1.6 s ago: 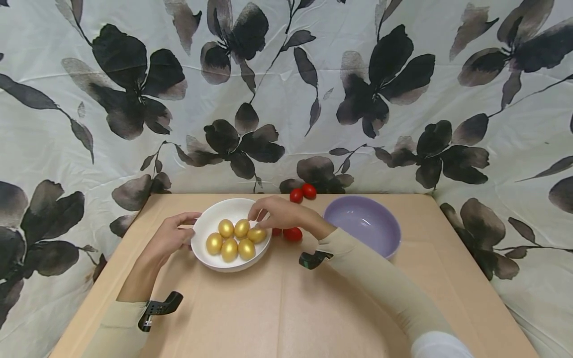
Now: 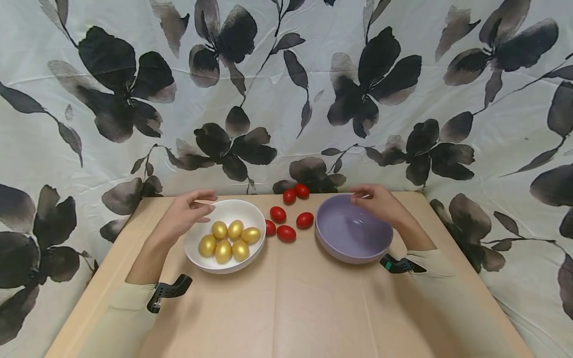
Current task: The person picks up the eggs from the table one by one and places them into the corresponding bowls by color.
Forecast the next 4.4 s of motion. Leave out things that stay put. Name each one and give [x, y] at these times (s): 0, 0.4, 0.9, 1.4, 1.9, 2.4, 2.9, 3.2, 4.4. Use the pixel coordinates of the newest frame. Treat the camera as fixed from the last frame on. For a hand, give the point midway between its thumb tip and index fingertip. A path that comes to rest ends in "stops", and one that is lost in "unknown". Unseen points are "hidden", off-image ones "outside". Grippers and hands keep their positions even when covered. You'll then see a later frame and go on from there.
left hand: [211, 200] [235, 198] [251, 196] [261, 197] [273, 194] [285, 187] [290, 185] [288, 185] [290, 193]
right hand: [350, 196] [373, 197] [382, 209] stops

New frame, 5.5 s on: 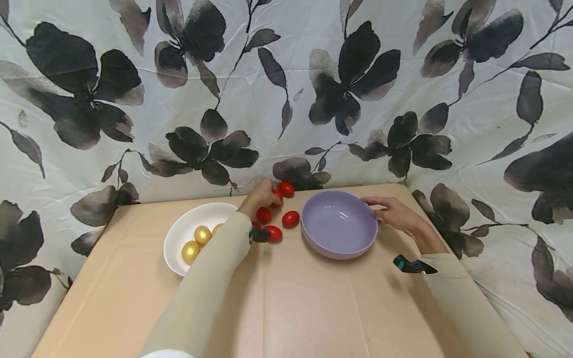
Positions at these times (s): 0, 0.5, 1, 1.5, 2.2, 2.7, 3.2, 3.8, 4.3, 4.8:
red egg: [277, 198] [272, 194] [273, 194] [288, 197] [305, 209] [313, 217] [318, 221] [327, 225] [332, 230] [333, 240]
left hand: [276, 198] [272, 192] [275, 192] [289, 195] [307, 207] [316, 213] [322, 217] [331, 221] [336, 228] [337, 238]

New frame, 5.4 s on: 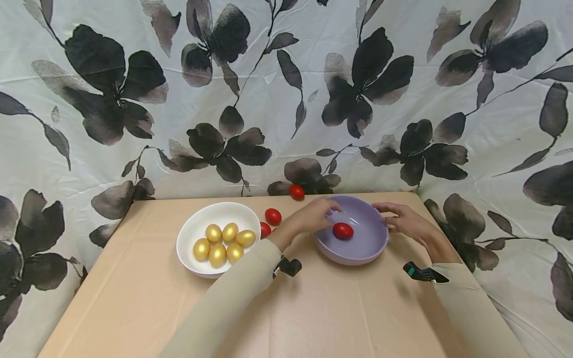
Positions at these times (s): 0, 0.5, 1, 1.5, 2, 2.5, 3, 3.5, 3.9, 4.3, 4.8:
red egg: [296, 192] [296, 192] [296, 192] [300, 191] [294, 197] [293, 202] [293, 198] [294, 194] [301, 198] [309, 204] [318, 214]
left hand: [336, 219] [317, 197] [306, 193] [298, 192] [293, 196] [291, 203] [292, 199] [295, 195] [302, 198] [310, 205] [319, 216]

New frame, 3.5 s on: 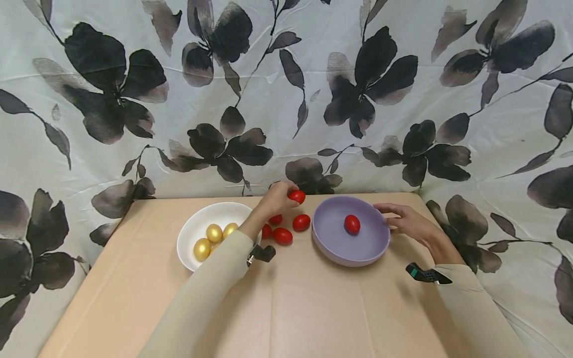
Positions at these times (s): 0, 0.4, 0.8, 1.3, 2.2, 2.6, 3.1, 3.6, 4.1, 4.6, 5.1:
red egg: [296, 196] [303, 199] [311, 206] [320, 216] [332, 222] [337, 225] [340, 228] [343, 232] stops
left hand: [297, 196] [304, 199] [312, 207] [321, 218] [334, 223] [339, 226] [341, 230] [344, 234] [339, 225] [320, 203] [295, 204]

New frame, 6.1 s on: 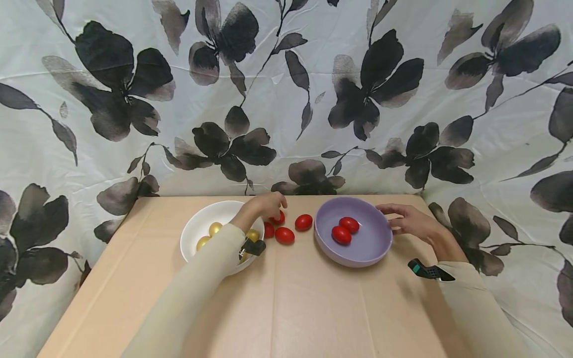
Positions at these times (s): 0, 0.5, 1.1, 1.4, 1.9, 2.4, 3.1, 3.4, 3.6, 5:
red egg: [278, 217] [280, 218] [284, 212] [285, 208] [285, 207] [285, 209] [294, 213] [301, 216] [307, 217] [329, 229]
left hand: [280, 214] [279, 218] [283, 215] [283, 211] [285, 208] [285, 210] [295, 213] [303, 215] [310, 219] [331, 231]

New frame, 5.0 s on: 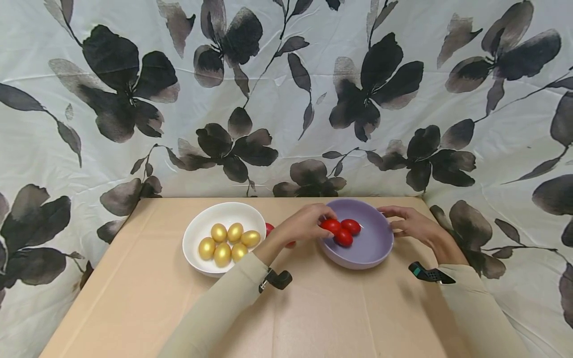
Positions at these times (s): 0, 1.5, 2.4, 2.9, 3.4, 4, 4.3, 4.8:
red egg: [331, 227] [342, 228] [345, 233] [344, 239] [339, 237] stops
left hand: [334, 229] [345, 231] [347, 237] [345, 240] [340, 226] [325, 211] [314, 209] [311, 212]

